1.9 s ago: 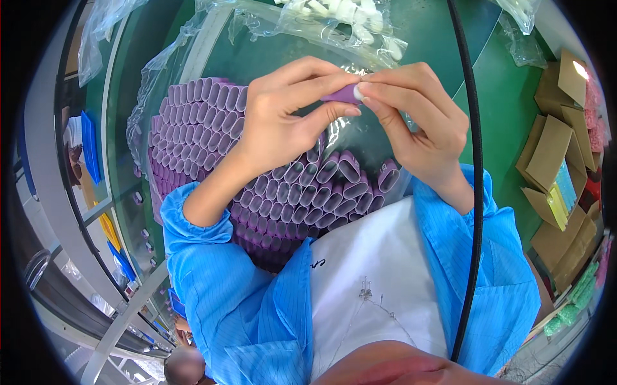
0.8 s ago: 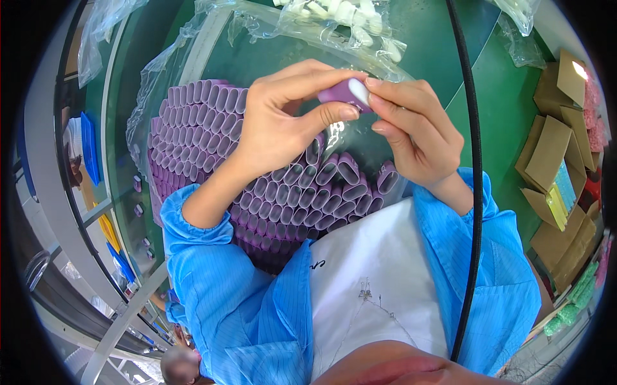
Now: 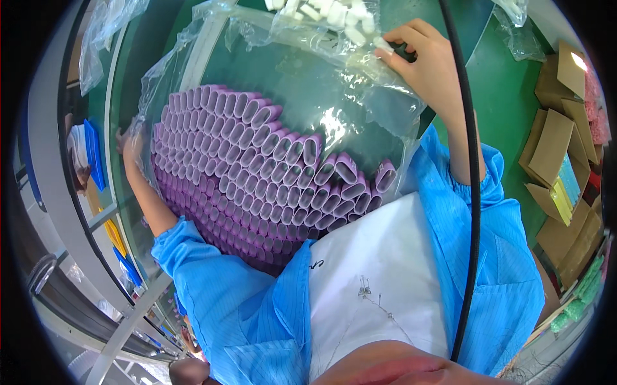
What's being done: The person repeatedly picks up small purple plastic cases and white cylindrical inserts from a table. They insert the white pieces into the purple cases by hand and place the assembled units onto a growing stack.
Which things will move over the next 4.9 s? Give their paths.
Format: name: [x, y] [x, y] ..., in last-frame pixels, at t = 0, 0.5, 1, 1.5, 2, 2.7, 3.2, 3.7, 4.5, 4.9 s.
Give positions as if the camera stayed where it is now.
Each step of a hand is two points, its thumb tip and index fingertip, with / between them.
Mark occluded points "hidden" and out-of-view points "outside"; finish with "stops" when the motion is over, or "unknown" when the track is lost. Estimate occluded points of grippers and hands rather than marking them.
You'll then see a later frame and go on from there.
purple plastic case: [188, 141] [138, 189] stops
purple plastic case: [311, 150] [319, 128] [330, 95] [329, 99] [325, 97] [184, 155] [137, 185] stops
white cylindrical insert: [383, 45] [388, 34] [359, 87] [358, 91] [350, 90] hidden hidden hidden hidden hidden
purple plastic case: hidden hidden [318, 137] [318, 137] [318, 137] [318, 137] [318, 137] [311, 80] [322, 97] [243, 57]
white cylindrical insert: hidden hidden hidden hidden hidden hidden hidden [348, 74] [347, 90] [254, 49]
left hand: [135, 127]/[124, 117] [320, 151]/[303, 129] [330, 107]/[326, 82] [333, 109]/[327, 83] [322, 101]/[322, 79] [126, 135]/[124, 138] [312, 136]/[317, 109] [319, 96]/[314, 66] [330, 109]/[325, 78] [224, 66]/[223, 44]
right hand: [381, 53]/[390, 42] [385, 41]/[391, 30] [368, 92]/[367, 71] [361, 108]/[361, 88] [368, 104]/[361, 91] [373, 18]/[382, 15] [384, 23]/[396, 17] [358, 77]/[359, 61] [355, 104]/[358, 87] [402, 65]/[416, 39]

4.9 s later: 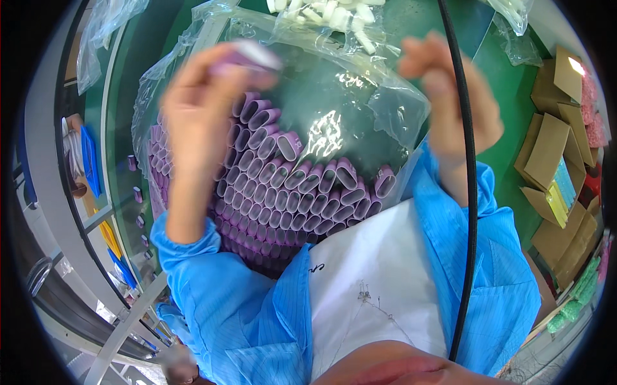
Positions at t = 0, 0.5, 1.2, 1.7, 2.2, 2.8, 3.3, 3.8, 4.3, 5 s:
purple plastic case: [245, 61] [192, 101] [129, 173] [129, 173] [129, 173] [129, 173] [129, 173] [129, 173] hidden hidden
purple plastic case: [289, 145] [289, 145] [315, 140] [304, 102] [303, 99] [312, 109] [301, 101] [282, 109] [111, 161] hidden
white cylindrical insert: hidden hidden [407, 34] [336, 95] [331, 95] [339, 107] [320, 91] [295, 98] hidden hidden
left hand: [225, 70]/[224, 46] [125, 144]/[118, 145] [302, 151]/[314, 120] [305, 122]/[301, 84] [299, 114]/[300, 79] [307, 122]/[309, 88] [290, 111]/[298, 81] [266, 120]/[279, 90] [113, 155]/[116, 155] [264, 122]/[259, 104]
right hand: [403, 73]/[419, 47] [357, 16]/[380, 16] [404, 48]/[409, 32] [336, 116]/[342, 95] [345, 109]/[346, 84] [349, 122]/[346, 102] [333, 116]/[333, 106] [309, 127]/[310, 114] [394, 28]/[398, 18] [370, 43]/[370, 30]

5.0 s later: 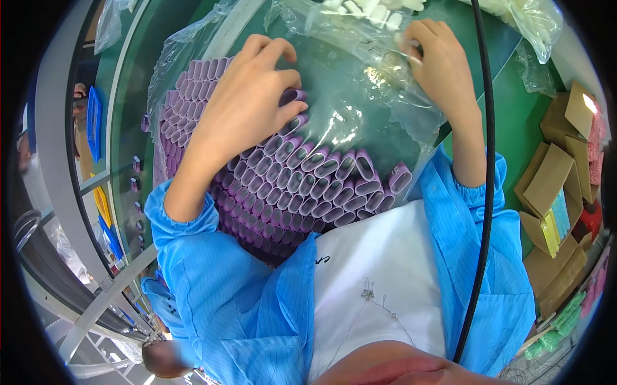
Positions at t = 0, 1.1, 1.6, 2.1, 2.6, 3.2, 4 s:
purple plastic case: [292, 96] [354, 83] [355, 85] [352, 83] hidden hidden hidden
purple plastic case: hidden hidden hidden hidden [284, 86] [283, 85] [360, 73]
white cylindrical insert: hidden hidden hidden hidden hidden [430, 24] [384, 67]
left hand: [294, 98]/[293, 79] [344, 93]/[353, 64] [342, 89]/[352, 63] [322, 73]/[335, 53] [147, 74]/[144, 73] [287, 87]/[290, 67] [352, 85]/[354, 57]
right hand: [407, 46]/[410, 34] [386, 89]/[386, 74] [390, 95]/[394, 78] [394, 84]/[394, 69] [397, 32]/[409, 14] [426, 27]/[429, 10] [389, 79]/[388, 63]

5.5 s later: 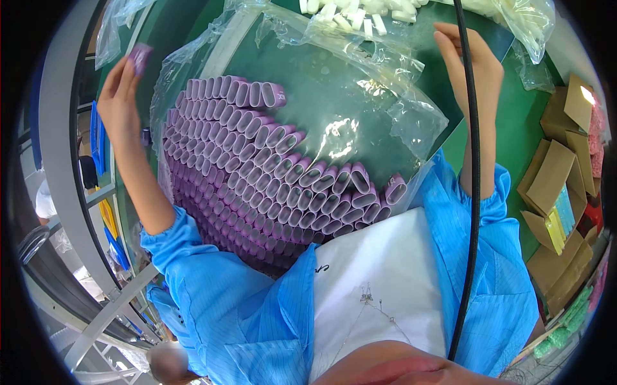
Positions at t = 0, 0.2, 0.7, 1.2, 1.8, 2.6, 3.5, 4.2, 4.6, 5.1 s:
purple plastic case: [139, 58] [141, 115] [143, 175] stops
purple plastic case: [274, 94] [274, 94] [274, 94] [297, 79] [331, 99] [278, 68] [150, 123] stops
white cylindrical insert: hidden hidden hidden [422, 39] [350, 90] [290, 63] hidden hidden hidden hidden
purple plastic case: [256, 94] [256, 94] [256, 94] hidden hidden hidden [257, 94] [327, 84] [330, 82] [332, 85]
white cylindrical insert: hidden hidden hidden hidden hidden hidden [399, 19] [353, 77] stops
left hand: [132, 67]/[132, 61] [141, 108]/[141, 108] [273, 83]/[253, 69] [301, 92]/[294, 75] [334, 112]/[332, 85] [271, 78]/[266, 59] [262, 90]/[253, 76] [333, 98]/[331, 67] stops
right hand: [432, 44]/[433, 32] [396, 35]/[394, 25] [376, 30]/[374, 18] [427, 49]/[429, 42] [359, 99]/[361, 89] [401, 74]/[404, 58] [403, 26]/[408, 19] [360, 85]/[362, 74] [362, 90]/[364, 79] [360, 89]/[366, 82]

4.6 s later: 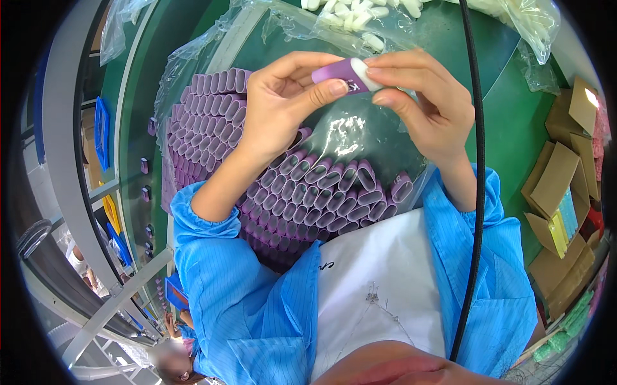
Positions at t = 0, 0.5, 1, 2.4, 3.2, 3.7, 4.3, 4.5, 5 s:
purple plastic case: [340, 77] [343, 80] [264, 45] [149, 128] [149, 128] [149, 128] hidden hidden hidden
white cylindrical insert: [364, 74] [362, 76] [274, 34] hidden hidden hidden hidden hidden hidden
purple plastic case: hidden hidden [259, 88] [255, 96] [336, 90] [341, 95] [151, 104] [147, 119] [147, 119]
white cylindrical insert: hidden hidden hidden [423, 36] [357, 87] [352, 86] hidden hidden hidden
left hand: [342, 89]/[341, 60] [344, 91]/[343, 62] [246, 49]/[246, 27] [255, 105]/[257, 84] [350, 104]/[349, 73] [345, 100]/[346, 69] [150, 101]/[148, 96] [139, 96]/[128, 92] [249, 92]/[239, 80]
right hand: [372, 87]/[375, 76] [370, 86]/[377, 79] [408, 60]/[414, 45] [432, 44]/[434, 39] [368, 97]/[370, 88] [371, 107]/[368, 91] [398, 7]/outside [391, 1]/outside [435, 37]/[442, 29]

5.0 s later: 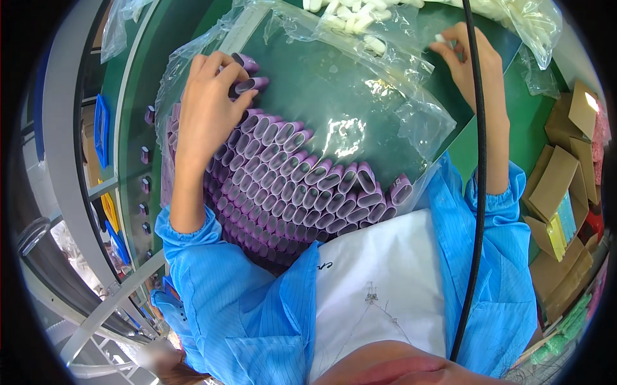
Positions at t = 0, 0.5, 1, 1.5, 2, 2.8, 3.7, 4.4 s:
purple plastic case: [251, 86] [336, 73] [338, 80] [337, 83] [150, 110] [151, 119] [151, 119] hidden
white cylindrical insert: [441, 38] [392, 60] [360, 74] [357, 74] hidden hidden hidden hidden
purple plastic case: [246, 63] [246, 63] [246, 63] [246, 63] [246, 63] [264, 53] [338, 90] [186, 35]
white cylindrical insert: hidden hidden hidden hidden hidden [447, 18] [359, 83] [189, 24]
left hand: [251, 91]/[241, 79] [324, 85]/[324, 56] [328, 90]/[327, 62] [329, 95]/[329, 63] [144, 109]/[143, 106] [270, 62]/[265, 47] [339, 104]/[338, 74] [174, 44]/[176, 35]
right hand: [438, 41]/[446, 32] [403, 67]/[404, 58] [368, 88]/[372, 78] [372, 94]/[375, 80] [402, 37]/[404, 27] [442, 35]/[444, 21] [371, 95]/[372, 81] [449, 35]/[452, 24]

